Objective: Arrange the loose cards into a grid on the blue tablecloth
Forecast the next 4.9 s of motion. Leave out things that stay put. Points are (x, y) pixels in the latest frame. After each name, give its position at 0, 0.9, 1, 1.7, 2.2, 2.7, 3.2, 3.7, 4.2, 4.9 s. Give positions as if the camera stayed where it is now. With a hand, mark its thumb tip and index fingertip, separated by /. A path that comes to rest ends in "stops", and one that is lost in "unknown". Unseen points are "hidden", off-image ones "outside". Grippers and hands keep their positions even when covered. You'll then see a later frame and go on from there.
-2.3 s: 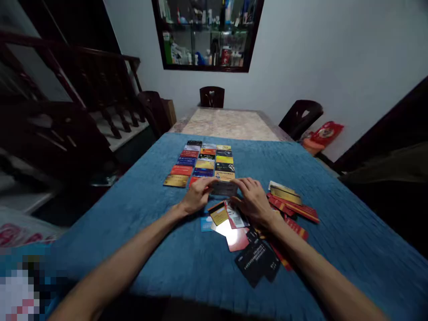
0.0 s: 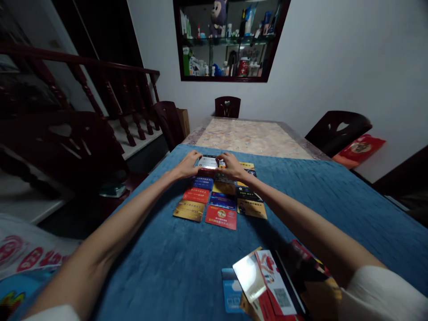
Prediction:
red card with white heart: (278, 282) (278, 282) (278, 282) (278, 282) (278, 282) (278, 282) (278, 282) (278, 282) (270, 264) (266, 255)
left hand: (201, 167)/(204, 158) (203, 168)/(204, 163) (203, 167)/(204, 164) (202, 166)/(203, 167) (203, 163)/(205, 163) (216, 180)/(218, 182) (239, 218)/(242, 222) (261, 255)/(262, 259) (262, 260)/(263, 263) (273, 292)/(267, 255)
right hand: (216, 169)/(216, 162) (214, 168)/(215, 163) (214, 168)/(215, 164) (216, 167)/(216, 167) (219, 168)/(218, 165) (235, 181)/(231, 179) (260, 219)/(254, 216) (264, 254)/(260, 243) (267, 244)/(266, 243) (276, 236)/(271, 240)

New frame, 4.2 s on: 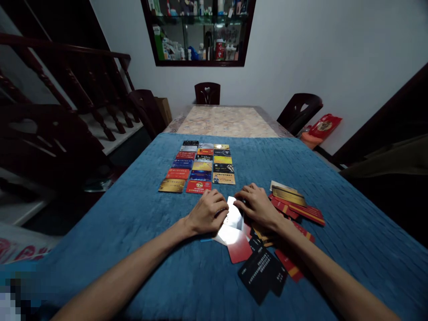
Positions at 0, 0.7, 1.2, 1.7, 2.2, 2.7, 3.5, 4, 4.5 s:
red card with white heart: (235, 213) (232, 208) (228, 206) (228, 200) (227, 198) (228, 200) (225, 193) (226, 191) (228, 184)
left hand: (227, 210)/(228, 213) (234, 227)/(231, 206) (225, 216)/(225, 211) (219, 199)/(222, 205) (216, 197)/(222, 197) (217, 200)/(221, 202) (213, 193)/(221, 189) (213, 191)/(221, 186) (217, 187)/(224, 176)
right hand: (232, 201)/(233, 201) (238, 194)/(236, 198) (237, 195)/(233, 201) (236, 197)/(232, 199) (238, 197)/(234, 197) (239, 199)/(235, 199) (234, 198)/(230, 188) (235, 195)/(229, 185) (239, 189)/(231, 177)

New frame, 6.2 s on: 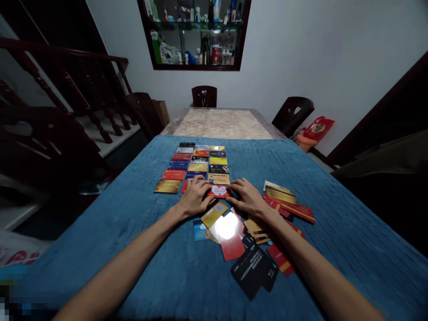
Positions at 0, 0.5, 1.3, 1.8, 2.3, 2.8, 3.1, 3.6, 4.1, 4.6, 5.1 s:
yellow card with magnetic stripe: (213, 214) (213, 214) (213, 214) (215, 213) (214, 214) (214, 214) (215, 209) (214, 202) (213, 201) stops
left hand: (213, 196)/(214, 189) (213, 195)/(213, 191) (214, 203)/(213, 200) (217, 219)/(213, 212) (220, 224)/(217, 206) (214, 221)/(209, 216) (207, 210)/(207, 216) (202, 199)/(206, 204) (200, 199)/(209, 200) (208, 203)/(213, 206) (211, 203)/(219, 205)
right hand: (227, 198)/(225, 191) (226, 196)/(225, 191) (226, 199)/(220, 197) (228, 211)/(215, 210) (222, 210)/(215, 211) (223, 213)/(215, 210) (224, 203)/(216, 205) (227, 199)/(219, 198) (226, 199)/(218, 194) stops

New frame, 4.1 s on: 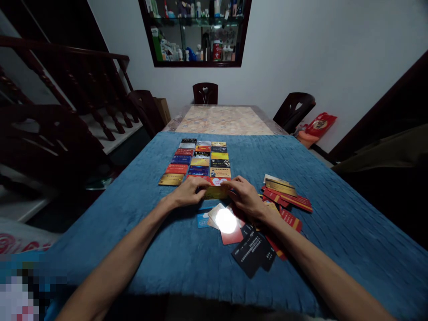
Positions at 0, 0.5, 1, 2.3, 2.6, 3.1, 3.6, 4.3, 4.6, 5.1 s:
left hand: (203, 191)/(211, 192) (210, 195)/(215, 197) (213, 194)/(220, 196) (217, 192)/(216, 189) (213, 190)/(214, 186) (208, 187)/(213, 181) (207, 187)/(213, 184) (206, 186)/(212, 183) (206, 185)/(211, 182) (211, 189)/(216, 177)
right hand: (227, 191)/(219, 186) (229, 189)/(220, 183) (228, 193)/(222, 183) (233, 186)/(230, 187) (235, 185)/(230, 187) (236, 187)/(228, 186) (236, 186)/(229, 185) (230, 195)/(225, 182) stops

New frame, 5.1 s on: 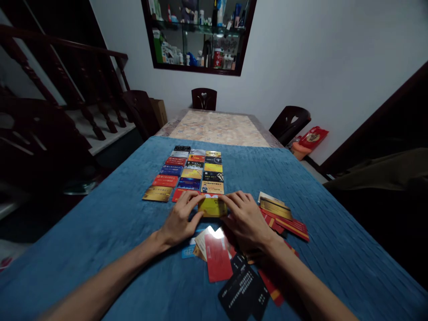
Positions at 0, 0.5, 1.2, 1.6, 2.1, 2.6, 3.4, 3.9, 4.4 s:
yellow card with magnetic stripe: (213, 207) (225, 207) (228, 176) (227, 169) (219, 156) (215, 164) (215, 168) stops
left hand: (201, 210)/(208, 197) (208, 217)/(217, 196) (217, 183)/(223, 170) (218, 176)/(222, 163) (211, 161)/(213, 153) (207, 166)/(210, 163) (207, 169)/(209, 169) (205, 168)/(209, 169) (211, 184)/(212, 183)
right hand: (223, 214)/(216, 198) (234, 214)/(226, 197) (235, 184)/(231, 170) (233, 177)/(230, 165) (226, 163)/(223, 152) (221, 171)/(219, 162) (221, 172)/(218, 167) (221, 171)/(219, 166) (223, 182)/(219, 179)

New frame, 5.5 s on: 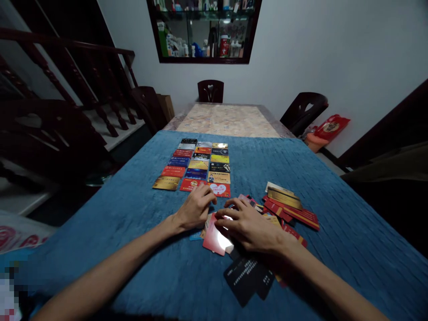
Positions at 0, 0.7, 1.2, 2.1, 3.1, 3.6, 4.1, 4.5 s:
glossy red card: (215, 235) (218, 222) (216, 218) (217, 208) (217, 206) (215, 203) (215, 200) (218, 195)
left hand: (208, 203)/(215, 206) (218, 233)/(214, 218) (216, 227)/(208, 221) (204, 206)/(209, 210) (203, 207)/(204, 208) (202, 201)/(205, 200) (203, 198)/(207, 196) (205, 201)/(212, 185)
right hand: (227, 232)/(213, 228) (225, 228)/(221, 214) (223, 225)/(220, 215) (230, 207)/(221, 200) (229, 207)/(219, 203) (227, 210)/(221, 194) (228, 206)/(221, 193) (230, 203)/(225, 187)

